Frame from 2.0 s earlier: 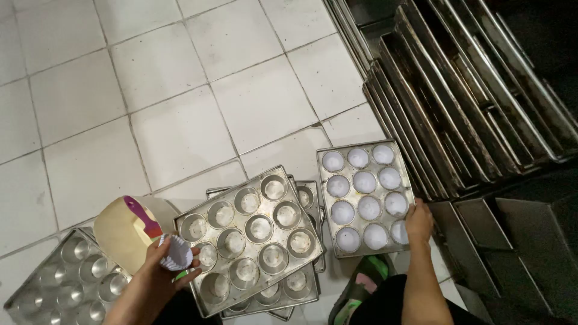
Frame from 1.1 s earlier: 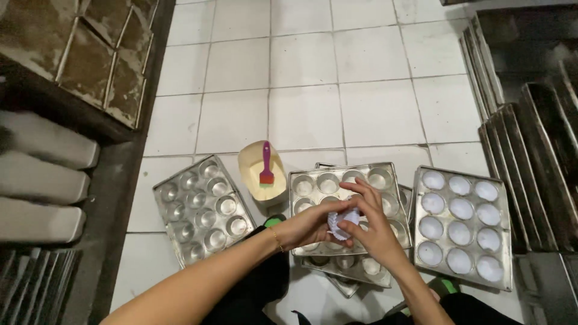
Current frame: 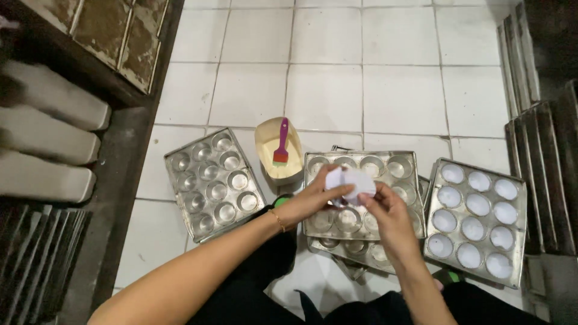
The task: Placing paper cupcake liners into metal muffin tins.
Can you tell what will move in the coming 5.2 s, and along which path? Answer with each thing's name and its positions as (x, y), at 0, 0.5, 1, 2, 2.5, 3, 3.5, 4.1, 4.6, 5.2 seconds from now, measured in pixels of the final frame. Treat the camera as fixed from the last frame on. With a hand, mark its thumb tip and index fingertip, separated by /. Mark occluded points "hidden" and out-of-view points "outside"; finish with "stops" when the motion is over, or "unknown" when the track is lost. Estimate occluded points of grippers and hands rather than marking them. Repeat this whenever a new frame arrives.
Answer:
stack of white paper liners: (336, 183) (287, 161) (325, 197) (327, 198) (317, 187) (321, 185) (332, 200) (289, 165) (322, 195) (328, 198)
white paper liner: (359, 185) (320, 216) (317, 220) stops
white paper liner: hidden hidden hidden hidden (353, 194) (348, 187) (354, 182) (319, 192) hidden hidden
left hand: (349, 193)/(348, 174) (301, 154)/(290, 151) (329, 182)/(335, 173) (337, 189)/(343, 183) (333, 186)/(330, 176) (340, 194)/(339, 189) (344, 214)/(335, 181) (284, 136)/(287, 145) (326, 177)/(321, 157) (336, 188)/(322, 162)
right hand: (360, 201)/(358, 198) (327, 235)/(319, 223) (338, 196)/(338, 187) (337, 200)/(340, 194) (357, 194)/(357, 199) (344, 206)/(342, 198) (349, 187)/(351, 186) (322, 206)/(318, 197) (322, 201)/(327, 188) (331, 206)/(332, 200)

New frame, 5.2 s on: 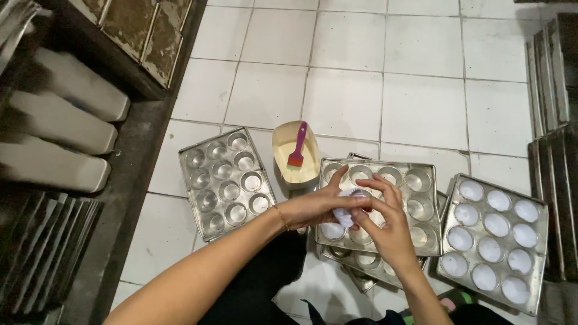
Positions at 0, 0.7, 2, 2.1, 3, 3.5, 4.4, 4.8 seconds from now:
stack of white paper liners: (349, 208) (320, 175) (350, 219) (350, 219) (317, 183) (329, 199) (345, 221) (341, 208)
white paper liner: hidden (389, 211) hidden hidden (359, 233) stops
white paper liner: hidden hidden hidden hidden (375, 193) (357, 203) stops
left hand: (359, 199)/(342, 170) (339, 181)/(311, 155) (358, 217)/(365, 191) (358, 217)/(364, 189) (333, 176)/(304, 160) (335, 180)/(322, 168) (358, 209)/(343, 184) (353, 203)/(341, 174)
right hand: (351, 217)/(353, 211) (387, 215)/(389, 214) (344, 234)/(355, 222) (346, 234)/(356, 224) (380, 203)/(378, 197) (363, 206)/(361, 196) (351, 225)/(351, 216) (362, 216)/(363, 208)

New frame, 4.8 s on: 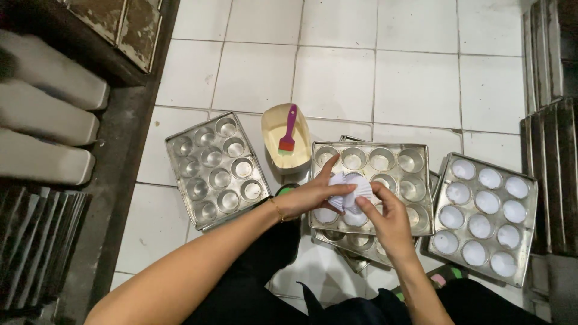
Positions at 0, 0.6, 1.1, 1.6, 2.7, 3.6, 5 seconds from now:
stack of white paper liners: (337, 192) (294, 156) (325, 178) (341, 195) (305, 173) (345, 200) (364, 215)
white paper liner: (359, 190) (329, 157) stops
left hand: (350, 187)/(336, 157) (297, 138)/(272, 137) (322, 155)/(325, 150) (346, 175)/(346, 152) (309, 156)/(282, 152) (346, 177)/(342, 162) (379, 206)/(373, 173)
right hand: (359, 200)/(359, 192) (334, 170)/(327, 168) (346, 181)/(343, 172) (336, 202)/(333, 186) (365, 174)/(355, 164) (337, 209)/(339, 196) (368, 226)/(369, 211)

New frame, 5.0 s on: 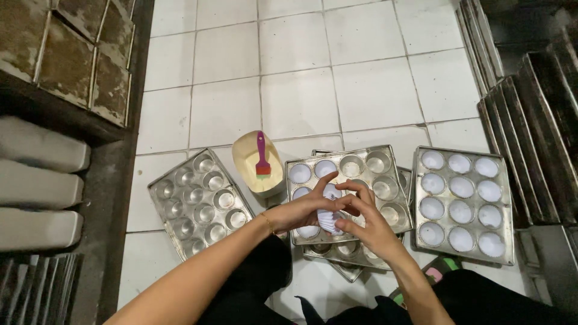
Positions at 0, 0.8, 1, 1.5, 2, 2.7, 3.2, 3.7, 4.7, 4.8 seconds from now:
stack of white paper liners: (331, 215) (330, 218) (329, 217) (326, 206) (302, 192) (316, 201) (330, 218) (327, 219) (319, 192) (309, 186)
white paper liner: hidden hidden hidden (341, 210) (372, 200) (359, 215) stops
white paper liner: hidden hidden hidden hidden hidden hidden hidden hidden (365, 192) (395, 190)
left hand: (338, 203)/(336, 174) (336, 209)/(336, 173) (338, 204)/(329, 169) (338, 229)/(341, 173) (317, 178)/(286, 161) (317, 178)/(317, 167) (335, 201)/(333, 176) (335, 204)/(331, 177) (334, 210)/(331, 176) (324, 200)/(313, 167)
right hand: (335, 224)/(335, 210) (338, 225)/(337, 215) (335, 220)/(337, 211) (353, 216)/(352, 213) (376, 212)/(379, 202) (363, 228)/(358, 210) (322, 233)/(324, 215) (332, 225)/(329, 212) (372, 199)/(376, 202) (397, 189)/(404, 193)

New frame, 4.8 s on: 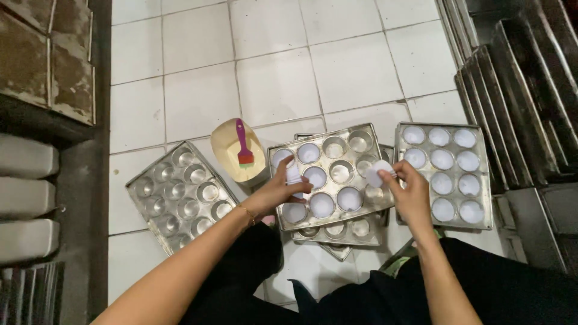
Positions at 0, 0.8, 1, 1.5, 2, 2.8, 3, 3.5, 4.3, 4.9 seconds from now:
stack of white paper liners: (294, 177) (308, 191) (319, 202) (319, 210) (308, 190) (284, 183) (283, 181) (289, 186) (312, 204) (308, 190)
white paper liner: (379, 173) (371, 193) stops
white paper liner: hidden hidden hidden hidden (323, 191) (340, 175) (339, 175) stops
left hand: (310, 190)/(296, 157) (310, 185)/(308, 166) (320, 193)/(328, 177) (318, 205)/(337, 190) (314, 182)/(324, 171) (292, 172)/(276, 166) (290, 168)/(280, 168) (293, 170)/(291, 169) (311, 194)/(320, 210) (317, 183)/(319, 170)
right hand: (382, 173)/(389, 176) (345, 195)/(347, 188) (311, 222)/(317, 207) (313, 223)/(321, 214) (333, 200)/(334, 199) (345, 190)/(338, 181) (342, 191)/(334, 180) (348, 191)/(334, 180) (309, 218)/(306, 204) (322, 194)/(320, 188)

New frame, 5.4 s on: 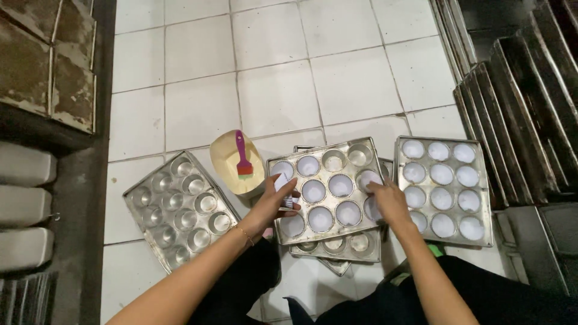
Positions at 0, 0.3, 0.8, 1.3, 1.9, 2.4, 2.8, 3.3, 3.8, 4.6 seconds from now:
stack of white paper liners: (285, 192) (288, 194) (314, 204) (313, 212) (307, 206) (308, 199) (276, 191) (287, 199) (318, 214) (319, 216)
white paper liner: hidden hidden hidden hidden (314, 194) (323, 202) (347, 163) (334, 163) (337, 170) (337, 170)
left hand: (292, 179)/(282, 174) (294, 183)/(285, 177) (311, 197)/(309, 174) (313, 204)/(323, 186) (317, 201)/(314, 178) (320, 195)/(308, 176) (284, 180)/(269, 172) (288, 184)/(280, 181) (322, 198)/(319, 183) (326, 219)/(336, 199)
right hand: (381, 193)/(370, 185) (369, 194)/(361, 183) (305, 224)/(308, 211) (310, 225)/(308, 215) (321, 208)/(328, 209) (329, 209)/(334, 212) (351, 175)/(350, 166) (337, 170)/(333, 157) (317, 218)/(315, 206) (321, 224)/(325, 211)

